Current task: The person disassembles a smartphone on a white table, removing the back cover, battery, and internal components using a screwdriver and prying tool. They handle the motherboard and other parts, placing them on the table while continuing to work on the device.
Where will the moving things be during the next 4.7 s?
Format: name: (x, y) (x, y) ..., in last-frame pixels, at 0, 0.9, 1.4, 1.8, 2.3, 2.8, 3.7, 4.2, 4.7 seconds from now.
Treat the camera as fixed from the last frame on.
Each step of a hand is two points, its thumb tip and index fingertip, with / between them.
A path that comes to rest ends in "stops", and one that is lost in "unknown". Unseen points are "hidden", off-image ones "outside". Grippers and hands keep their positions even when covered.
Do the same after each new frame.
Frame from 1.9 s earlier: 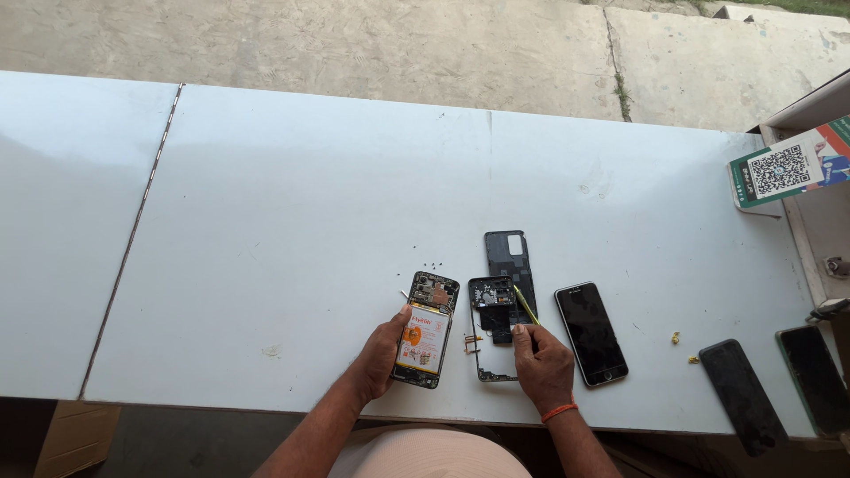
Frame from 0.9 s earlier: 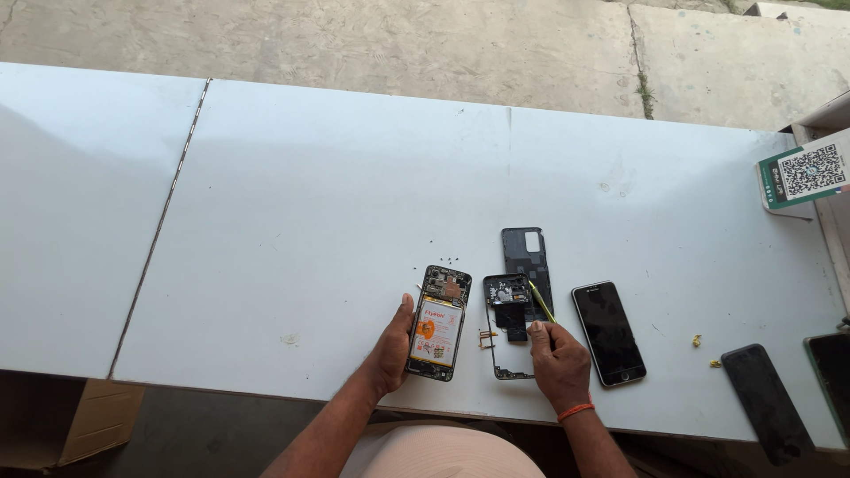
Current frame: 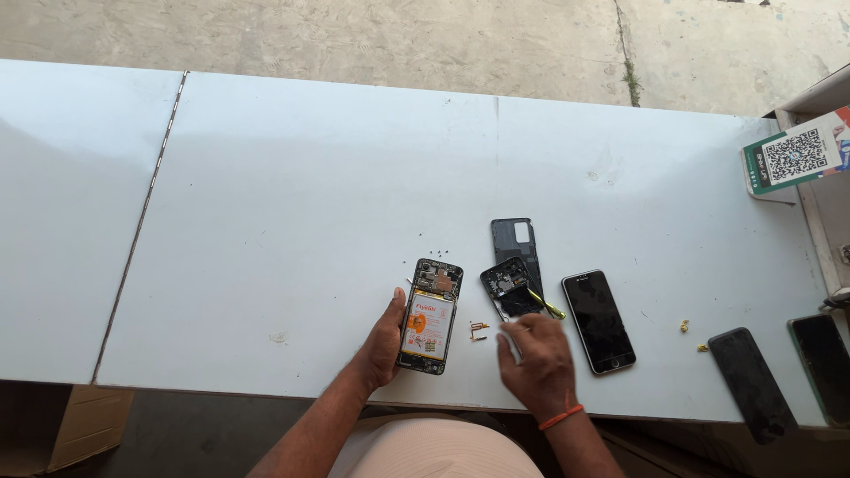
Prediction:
opened smartphone body: (430, 316) (431, 315) (399, 293) (351, 284) (423, 324) (430, 329) (369, 309) (440, 337) (435, 344)
white and orange phone battery: (428, 325) (428, 326) (397, 305) (352, 296) (421, 334) (427, 338) (367, 320) (434, 348) (431, 354)
small orange flex cable: (479, 331) (492, 319) (496, 327) (490, 330) (487, 332) (485, 331) (497, 324) (487, 330) hidden
left hand: (398, 291)/(438, 306) (399, 292)/(439, 305) (361, 277)/(406, 284) (316, 277)/(355, 274) (395, 301)/(426, 316) (407, 302)/(430, 329) (349, 295)/(379, 302) (421, 311)/(438, 336) (417, 310)/(435, 344)
right hand: (498, 338)/(504, 327) (509, 318)/(499, 327) (508, 326)/(500, 334) (504, 328)/(495, 335) (500, 330)/(492, 333) (499, 330)/(491, 333) (508, 322)/(499, 329) (498, 328)/(493, 330) (460, 322)/(443, 320)

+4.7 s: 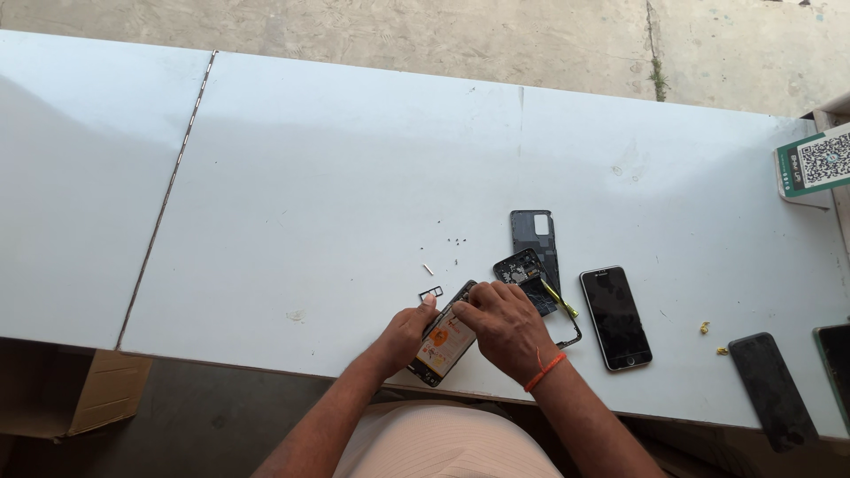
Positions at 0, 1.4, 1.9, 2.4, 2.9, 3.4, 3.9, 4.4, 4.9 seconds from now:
right hand: (473, 312)/(457, 309) (453, 351)/(449, 315) (440, 355)/(440, 317) (447, 339)/(446, 305) (481, 338)/(487, 353) (472, 341)/(480, 352) stops

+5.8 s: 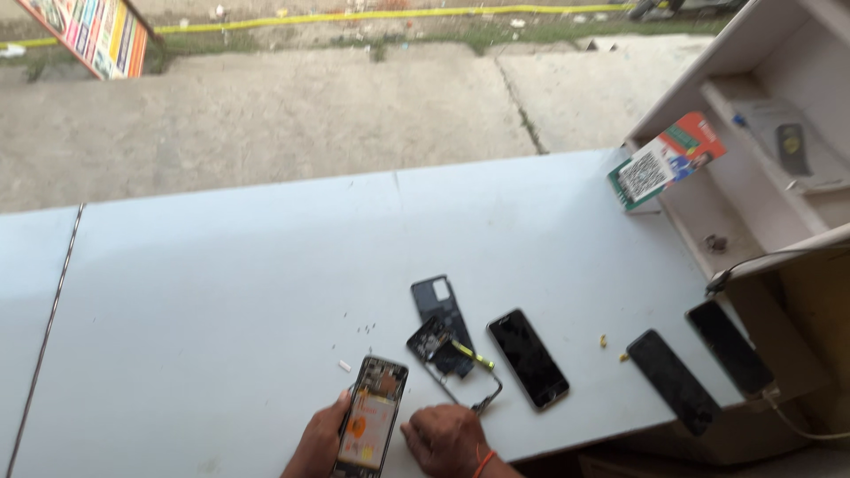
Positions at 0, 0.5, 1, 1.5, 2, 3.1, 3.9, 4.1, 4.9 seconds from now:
opened smartphone body: (372, 416) (369, 374) (366, 373) (381, 416) (368, 409) (385, 398) (334, 395) (313, 400) (337, 399)
white and orange phone battery: (368, 429) (371, 428) (374, 428) (378, 427) (368, 421) (381, 422) (336, 407) (313, 411) (336, 412)
left hand: (346, 384)/(373, 407) (372, 347)/(392, 368) (363, 351)/(389, 367) (356, 389)/(383, 412) (334, 394)/(365, 398) (359, 383)/(387, 396) (305, 385)/(333, 378) (290, 392)/(316, 383) (306, 387)/(338, 379)

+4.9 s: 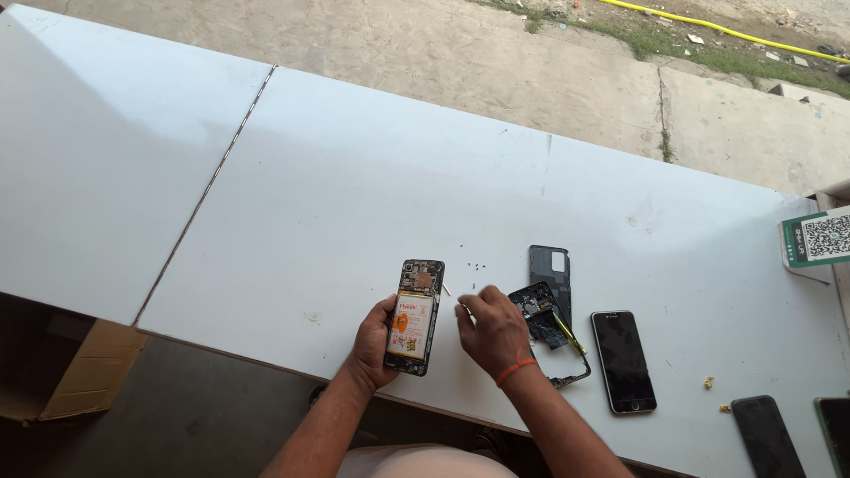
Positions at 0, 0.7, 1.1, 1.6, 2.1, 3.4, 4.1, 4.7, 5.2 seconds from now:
opened smartphone body: (414, 316) (424, 320) (439, 321) (438, 319) (437, 317) (447, 328) stops
white and orange phone battery: (410, 327) (421, 329) (438, 330) (438, 328) (436, 326) (445, 339) stops
left hand: (393, 294)/(422, 300) (400, 297)/(431, 306) (420, 301)/(444, 319) (433, 330)/(441, 324) (428, 316)/(440, 322) (448, 334)/(449, 338) stops
right hand: (459, 308)/(463, 305) (485, 321)/(487, 319) (473, 375)/(477, 360) (468, 373)/(472, 360) (468, 373)/(473, 356) (465, 327)/(469, 315) (463, 327)/(463, 307) (464, 326)/(468, 314) (464, 325)/(479, 315)

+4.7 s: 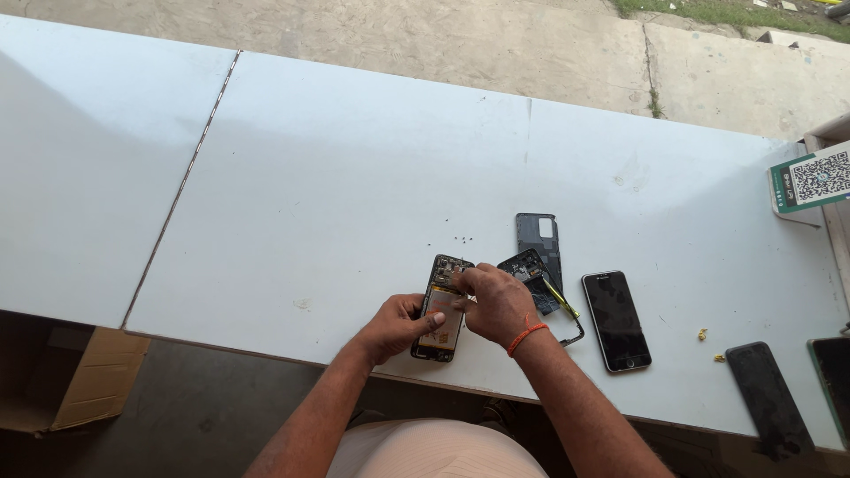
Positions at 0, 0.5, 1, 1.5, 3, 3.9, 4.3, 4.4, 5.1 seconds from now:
opened smartphone body: (442, 308) (444, 305) (443, 309) (444, 309) (445, 306) (443, 305) (429, 320) stops
white and orange phone battery: (441, 319) (441, 315) (440, 318) (441, 319) (441, 317) (433, 327) (425, 339) stops
left hand: (444, 316)/(444, 316) (443, 310)/(446, 313) (435, 314)/(441, 318) (426, 299)/(440, 315) (426, 296)/(444, 310) (429, 298)/(441, 316) (425, 304)/(436, 315) (425, 304)/(439, 313) (423, 294)/(442, 301)
right hand: (458, 303)/(461, 290) (457, 301)/(472, 291) (463, 285)/(474, 298) (469, 289)/(472, 305) (469, 298)/(478, 295) (441, 304)/(440, 291) (423, 293)/(435, 298) (421, 293)/(433, 299) (417, 285)/(431, 294)

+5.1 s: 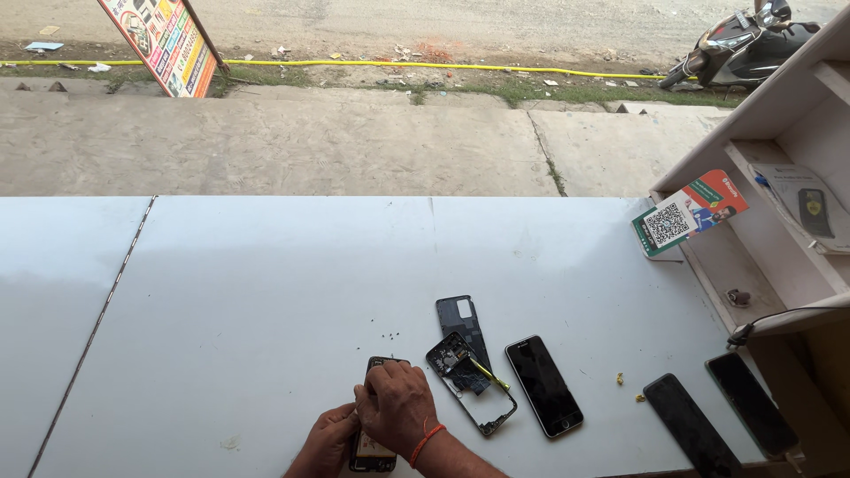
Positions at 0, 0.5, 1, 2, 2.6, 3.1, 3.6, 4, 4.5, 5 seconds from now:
opened smartphone body: (377, 417) (385, 408) (386, 411) (388, 424) (385, 407) (357, 390) (359, 370) (397, 393) (404, 402) (406, 403)
white and orange phone battery: (373, 442) (379, 435) (382, 437) (389, 443) (433, 412) (437, 463) (381, 441) (336, 423) stops
left hand: (367, 397)/(389, 399) (367, 392)/(392, 392) (376, 403)/(393, 404) (376, 392)/(398, 401) (362, 394)/(382, 397) (332, 383)/(361, 375) (335, 371)/(361, 357) (390, 397)/(395, 383) (380, 402)/(406, 394) (367, 391)/(403, 392)
right hand: (358, 389)/(374, 395) (362, 384)/(379, 389) (371, 390)/(379, 389) (375, 381)/(393, 392) (449, 418)/(446, 395) (460, 475)/(467, 475) (376, 477)/(366, 462) (425, 406)/(419, 398) (419, 415)/(417, 408) (425, 420)/(421, 409)

